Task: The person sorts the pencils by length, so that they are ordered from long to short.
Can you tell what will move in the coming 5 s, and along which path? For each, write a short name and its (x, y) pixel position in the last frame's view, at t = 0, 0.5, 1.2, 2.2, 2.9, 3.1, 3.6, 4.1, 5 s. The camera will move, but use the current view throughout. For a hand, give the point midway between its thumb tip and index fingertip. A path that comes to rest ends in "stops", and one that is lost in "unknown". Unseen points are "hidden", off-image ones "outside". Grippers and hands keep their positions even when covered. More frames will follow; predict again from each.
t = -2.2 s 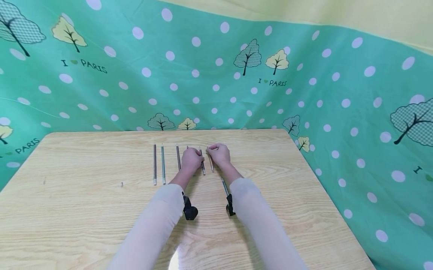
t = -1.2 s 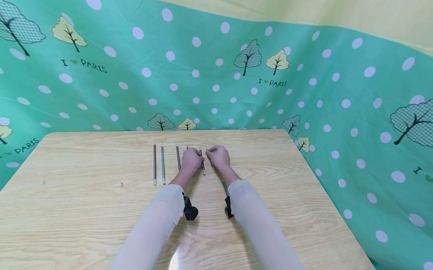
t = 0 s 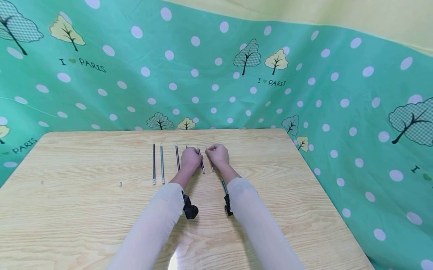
light blue pencil: (225, 188) (225, 188) (225, 188) (225, 188) (227, 195) (227, 195) (222, 194) (215, 194) (216, 175)
black pencil: hidden hidden (243, 190) (243, 190) (244, 191) (244, 191) (244, 190) (247, 187) (243, 177)
left hand: (197, 156) (198, 151) (200, 151) (212, 180) (221, 187) (222, 187) (219, 186) (216, 185) (214, 162)
right hand: (204, 151) (206, 148) (215, 150) (231, 170) (235, 181) (234, 182) (234, 182) (236, 182) (235, 168)

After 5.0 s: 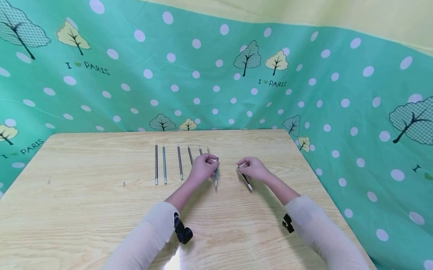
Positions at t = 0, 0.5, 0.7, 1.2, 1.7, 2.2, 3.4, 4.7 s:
light blue pencil: (216, 175) (217, 168) (219, 165) (220, 162) stops
black pencil: (244, 177) (242, 172) (242, 169) (240, 164) (241, 162) (245, 162) (243, 161) (231, 159)
left hand: (216, 162) (214, 154) (216, 153) (217, 151) (216, 149) (215, 148) (215, 154) (200, 144)
right hand: (236, 169) (235, 163) (235, 160) (234, 152) (236, 151) (239, 151) (237, 150) (226, 148)

